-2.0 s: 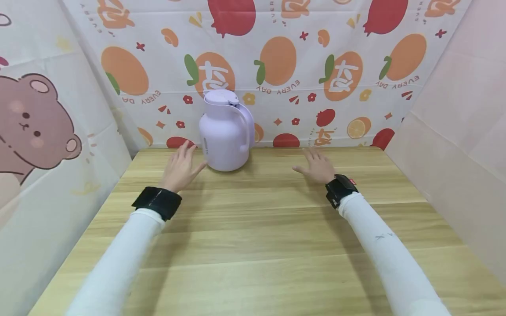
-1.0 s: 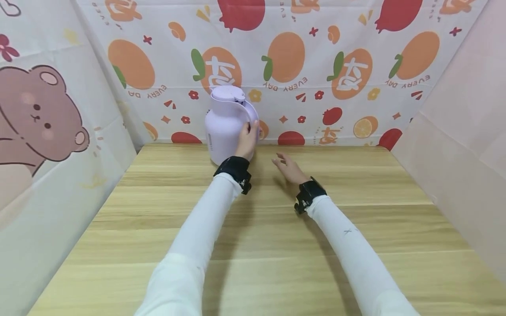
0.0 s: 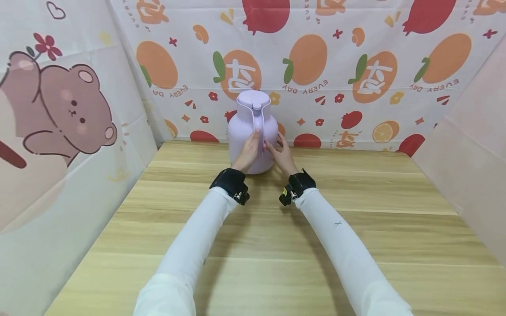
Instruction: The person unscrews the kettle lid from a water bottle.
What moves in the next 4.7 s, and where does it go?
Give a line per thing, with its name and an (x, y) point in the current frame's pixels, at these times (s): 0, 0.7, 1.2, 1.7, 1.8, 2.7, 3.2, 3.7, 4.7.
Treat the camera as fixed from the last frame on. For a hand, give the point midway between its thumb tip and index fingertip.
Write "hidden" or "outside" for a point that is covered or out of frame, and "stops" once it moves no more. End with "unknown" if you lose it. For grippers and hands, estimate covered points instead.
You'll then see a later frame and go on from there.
lavender thermos kettle: (253, 138) (264, 149) (272, 157) (277, 162) (279, 164) (287, 175) (292, 181) (293, 186) (293, 193)
left hand: (249, 134) (259, 149) (267, 161) (274, 168) (275, 169) (289, 187) (293, 195) (294, 204) (296, 214)
right hand: (259, 136) (271, 148) (280, 157) (285, 163) unknown

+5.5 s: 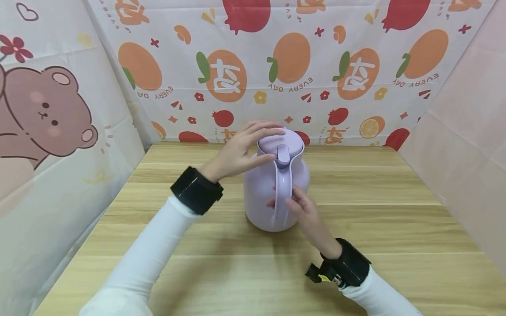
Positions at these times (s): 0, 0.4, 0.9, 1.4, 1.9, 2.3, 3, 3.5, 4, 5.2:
lavender and white kettle lid: (281, 143) (285, 146) (289, 151) (287, 146) stops
left hand: (267, 146) (285, 152) (287, 157) (288, 154) (291, 154) (293, 151) (296, 149) (295, 144) (281, 149) (283, 145)
right hand: (268, 194) (261, 207) (265, 208) stops

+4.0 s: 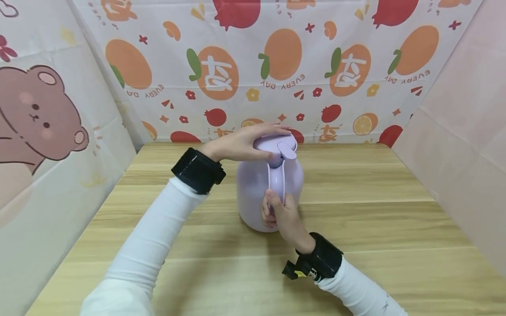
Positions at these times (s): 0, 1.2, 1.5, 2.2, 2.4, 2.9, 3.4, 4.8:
left hand: (271, 146) (273, 142) (267, 136) (258, 145) (260, 144) (265, 146) (259, 146) (258, 147)

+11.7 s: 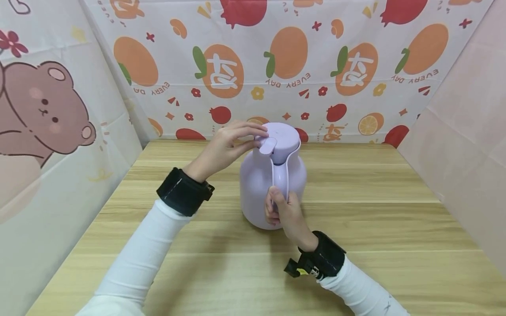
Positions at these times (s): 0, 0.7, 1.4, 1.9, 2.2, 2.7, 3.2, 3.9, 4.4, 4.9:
left hand: (250, 141) (251, 136) (258, 144) (260, 141) (256, 138) (261, 140) (287, 137) (287, 135) (287, 135) (286, 125)

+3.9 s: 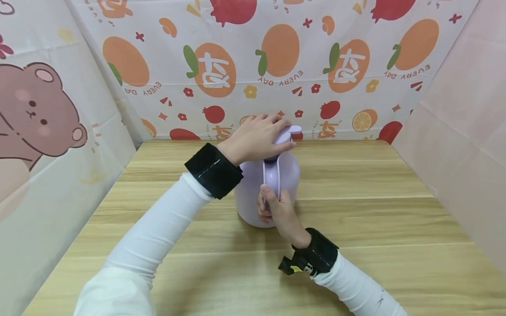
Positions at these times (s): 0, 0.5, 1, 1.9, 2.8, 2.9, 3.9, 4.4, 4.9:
lavender and white kettle lid: (270, 134) (270, 134) (269, 129) (257, 111) (208, 121) (205, 123) (181, 154) (182, 172) (185, 183)
left hand: (279, 134) (278, 134) (277, 124) (242, 88) (176, 99) (172, 102) (152, 138) (155, 160) (159, 173)

